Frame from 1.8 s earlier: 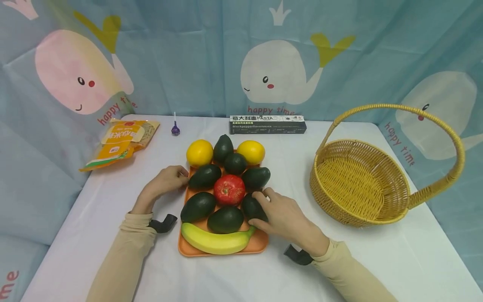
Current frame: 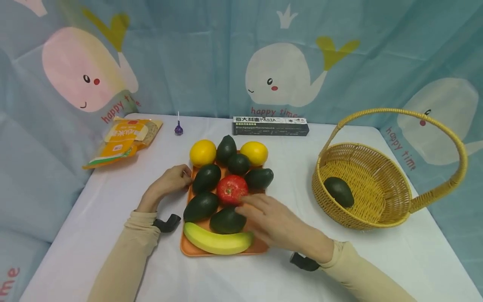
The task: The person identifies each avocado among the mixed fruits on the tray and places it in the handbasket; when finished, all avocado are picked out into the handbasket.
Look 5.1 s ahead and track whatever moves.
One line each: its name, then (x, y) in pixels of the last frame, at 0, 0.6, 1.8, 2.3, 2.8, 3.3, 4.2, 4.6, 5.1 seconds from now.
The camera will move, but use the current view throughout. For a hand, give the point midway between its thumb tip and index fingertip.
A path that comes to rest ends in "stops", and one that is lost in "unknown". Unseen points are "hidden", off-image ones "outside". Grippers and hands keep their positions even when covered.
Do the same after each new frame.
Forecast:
dark green avocado: (228, 221) (230, 218) (330, 174) (330, 179) stops
dark green avocado: (259, 179) (259, 179) (259, 179) (259, 179) (258, 179) (272, 177) (354, 178) (384, 196) (384, 196)
right hand: (239, 220) (227, 223) (328, 174) (327, 180) (257, 179) (268, 179) (325, 181) (320, 180) (221, 203)

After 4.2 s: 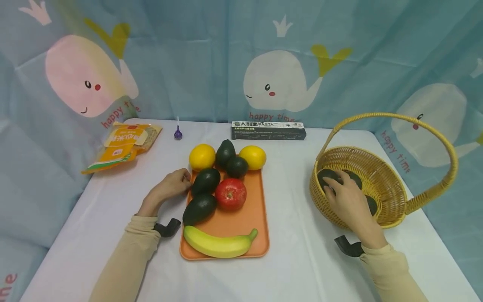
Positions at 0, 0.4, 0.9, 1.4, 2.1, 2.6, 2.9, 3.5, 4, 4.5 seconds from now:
dark green avocado: (350, 180) (380, 196) stops
dark green avocado: (199, 210) (199, 210) (199, 210) (197, 210) (255, 178) (356, 186) (351, 189) (349, 190) stops
right hand: (322, 184) (318, 183) (221, 205) (189, 216) (256, 185) (356, 188) (350, 192) (321, 184) (241, 166) (230, 166)

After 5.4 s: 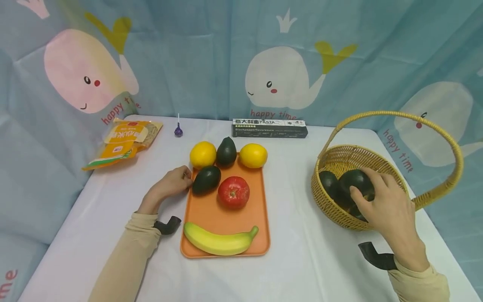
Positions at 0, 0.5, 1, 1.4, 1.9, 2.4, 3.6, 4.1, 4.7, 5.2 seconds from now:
dark green avocado: (356, 185) (343, 200) (344, 201) stops
dark green avocado: (226, 152) (226, 152) (226, 152) (226, 152) (225, 155) (243, 153) (336, 164) stops
right hand: (354, 180) (336, 196) (300, 179) (232, 155) (217, 158) (237, 154) (330, 185) (324, 185) (224, 168) (195, 185)

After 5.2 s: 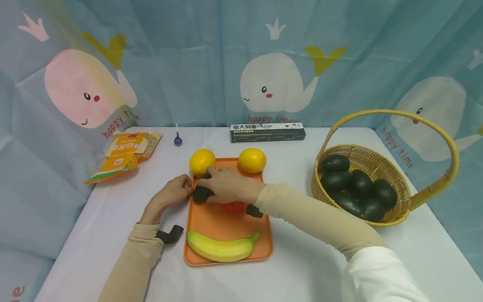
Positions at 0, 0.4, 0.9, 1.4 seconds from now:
dark green avocado: (205, 188) (204, 188) (207, 179) (311, 168)
right hand: (196, 193) (199, 191) (202, 182) (307, 170)

